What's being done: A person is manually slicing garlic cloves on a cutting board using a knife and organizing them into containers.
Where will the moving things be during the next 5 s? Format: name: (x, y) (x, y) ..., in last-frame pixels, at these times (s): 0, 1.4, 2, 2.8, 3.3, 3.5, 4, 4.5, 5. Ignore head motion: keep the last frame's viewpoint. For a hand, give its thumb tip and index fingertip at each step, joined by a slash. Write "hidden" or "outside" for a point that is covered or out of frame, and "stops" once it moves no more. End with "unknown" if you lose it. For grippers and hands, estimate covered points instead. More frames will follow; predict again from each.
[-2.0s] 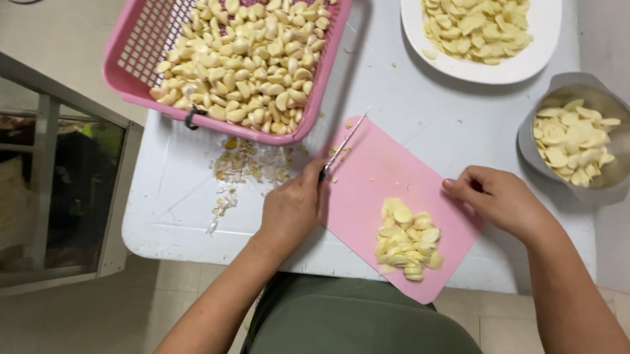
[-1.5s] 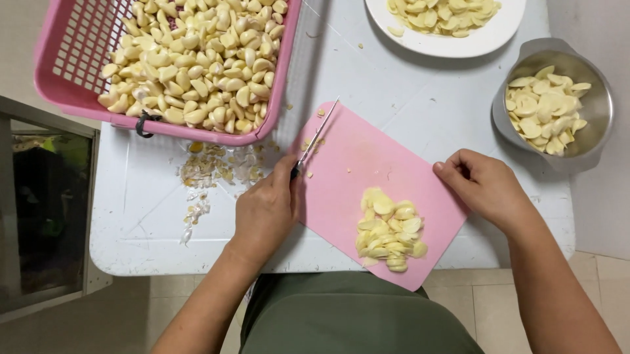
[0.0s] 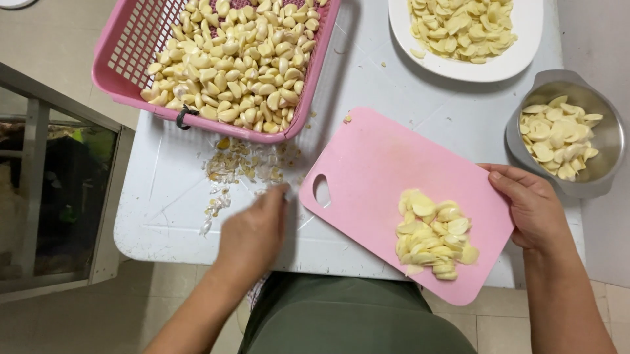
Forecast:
knife with dark green handle: hidden (487, 13) (482, 15) outside (447, 10) outside outside outside outside
pink cutting board: (408, 204) outside outside (617, 42) (579, 74) (572, 89) (579, 109) (570, 115) (560, 122)
small pile of garlic slices: (433, 235) outside hidden hidden hidden hidden hidden hidden hidden
left hand: (278, 207)/(283, 194) (456, 34)/(461, 27) (448, 41)/(453, 34) (428, 27)/(441, 16) (407, 47)/(421, 31) (418, 29)/(432, 16) (409, 12)/outside (422, 4)/outside outside
right hand: (490, 175)/(477, 170) (557, 34)/(595, 8) (601, 39)/outside outside outside outside outside outside outside

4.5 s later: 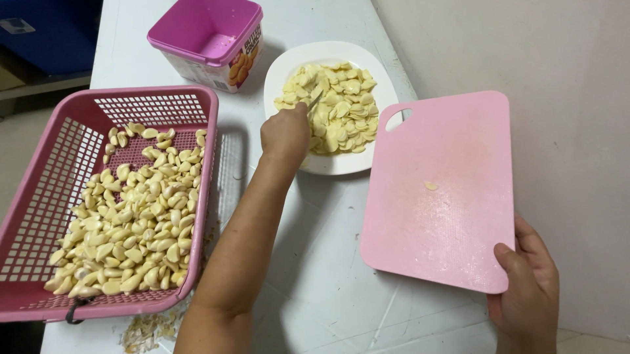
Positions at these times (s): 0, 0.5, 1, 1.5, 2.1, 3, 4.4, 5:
knife with dark green handle: (312, 103) (315, 91) (340, 100) (376, 167) (316, 148) (266, 293) (278, 301) (276, 299)
pink cutting board: (439, 190) (436, 195) (434, 199) (410, 185) (423, 191) (349, 307) (318, 300) (318, 300)
white plate of sliced garlic: (330, 107) (330, 107) (330, 107) (330, 107) (330, 107) (330, 107) (311, 40) (314, 40)
left hand: (293, 126)/(300, 119) (293, 114)/(303, 102) (317, 121)/(326, 113) (341, 198)/(354, 183) (301, 169)/(303, 162) (248, 318)/(235, 281) (259, 338)/(244, 306) unknown
right hand: (501, 247)/(502, 207) (498, 250)/(498, 212) (497, 253)/(493, 215) (461, 242)/(468, 205) (469, 258)/(479, 215) (374, 253)/(363, 249) (329, 69)/(351, 61) (221, 83)/(217, 78)

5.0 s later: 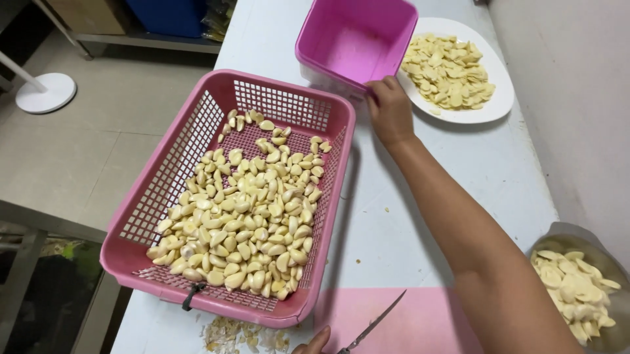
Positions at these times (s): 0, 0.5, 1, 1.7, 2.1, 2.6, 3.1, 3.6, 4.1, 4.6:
knife with dark green handle: (358, 328) (356, 326) (364, 341) (373, 345) outside (105, 318) (168, 245) (173, 233) (139, 125) (188, 194)
magenta plastic tub: (354, 41) (472, 111) (476, 212) (476, 188) (478, 178) stops
pink basket of garlic cloves: (244, 195) (244, 195) (244, 195) (244, 195) (244, 195) (244, 195) (242, 189) (254, 176) (271, 149) (273, 163)
right hand: (364, 93)/(364, 87) (504, 203)/(498, 195) (522, 308)/(522, 293) (508, 257)/(504, 231) (380, 249)/(373, 210) (250, 293)/(222, 291) (261, 257)/(245, 246) (299, 152)/(303, 147) (334, 166)/(333, 169) (303, 246)/(308, 233)

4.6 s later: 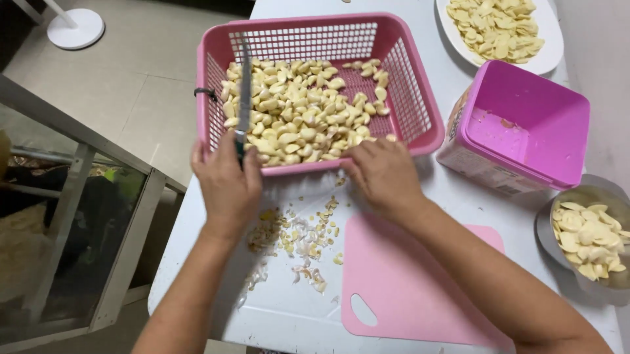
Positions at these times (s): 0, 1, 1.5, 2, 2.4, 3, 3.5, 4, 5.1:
knife with dark green handle: (243, 103) (200, 80) (203, 84) (197, 87) (193, 89) (198, 86) (196, 84) stops
pink basket of garlic cloves: (315, 93) (318, 114) (312, 113) (314, 116) stops
left hand: (257, 154)/(244, 135) (214, 124)/(206, 107) (215, 128)/(205, 108) (209, 128)/(205, 110) (206, 125)/(203, 108) (208, 124)/(206, 108) (209, 131)/(203, 109) (207, 129)/(202, 113) (207, 135)/(200, 113)
right hand: (341, 167)/(344, 160) (367, 105)/(374, 107) (306, 95)/(310, 103) (393, 174)/(387, 148) (352, 208)/(348, 152) (302, 166)/(318, 130) (299, 117)/(285, 77) (339, 193)/(340, 131) (313, 83)/(315, 88)

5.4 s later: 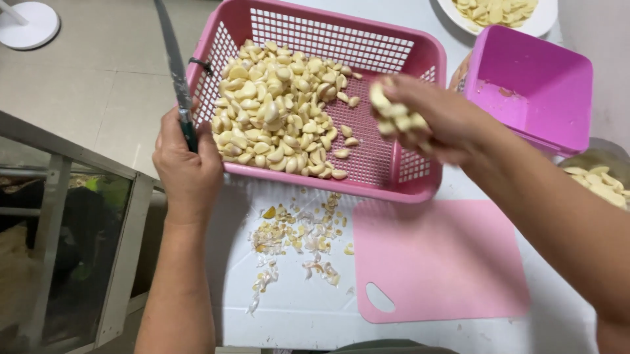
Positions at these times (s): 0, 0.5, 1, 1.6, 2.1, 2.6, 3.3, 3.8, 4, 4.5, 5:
knife with dark green handle: (176, 71) (169, 70) (171, 74) (173, 79) (172, 77) (176, 79) (174, 74) (174, 73) (173, 77) (169, 79) (182, 136)
handful of peeled garlic cloves: (397, 113) (468, 243) stops
handful of peeled garlic cloves: hidden hidden hidden hidden hidden hidden (348, 162) (364, 172) (360, 172) (361, 167) (499, 227)
left hand: (200, 130)/(192, 107) (199, 124)/(197, 106) (183, 121)/(203, 157) (200, 124)/(196, 104) (198, 125)/(190, 106) (200, 126)/(190, 103) (195, 121)/(190, 101) (194, 123)/(189, 105) (193, 123)/(188, 105) (193, 125)/(189, 104) (194, 121)/(199, 131)
right hand: (379, 91)/(371, 104) (458, 242)/(453, 234) (502, 232)/(475, 218) (413, 169)/(405, 161) (339, 72)/(333, 66) (342, 98)/(335, 102) (344, 186)/(343, 161) (361, 175)/(358, 172) (348, 182)/(354, 176) (354, 181)/(351, 180) (477, 224)/(476, 219)

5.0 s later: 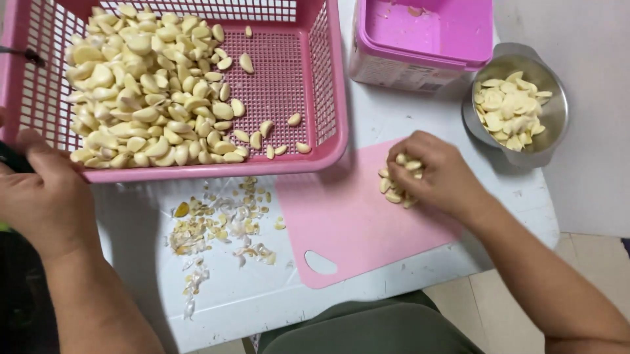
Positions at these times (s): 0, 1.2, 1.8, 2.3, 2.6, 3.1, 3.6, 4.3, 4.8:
knife with dark green handle: (10, 157) outside outside outside outside outside outside outside outside
pink basket of garlic cloves: (179, 74) (173, 75) (176, 76) (163, 72) (163, 74) (165, 78) (164, 79) (170, 68) (173, 68)
handful of peeled garlic cloves: (409, 165) (388, 152) stops
handful of peeled garlic cloves: hidden hidden hidden (216, 134) (216, 142) (205, 148) (201, 119) (374, 179) (359, 189)
left hand: (18, 135)/(35, 146) (11, 134)/outside (13, 137)/outside (2, 137)/outside outside outside outside (2, 133)/outside (3, 134)/outside
right hand: (392, 166)/(391, 161) (276, 149)/(257, 136) (245, 82)/(221, 50) (200, 157)/(206, 133) (202, 158)/(197, 138) (193, 164)/(193, 147) (193, 145)/(186, 126) (361, 199)/(360, 195) (358, 209)/(354, 187)

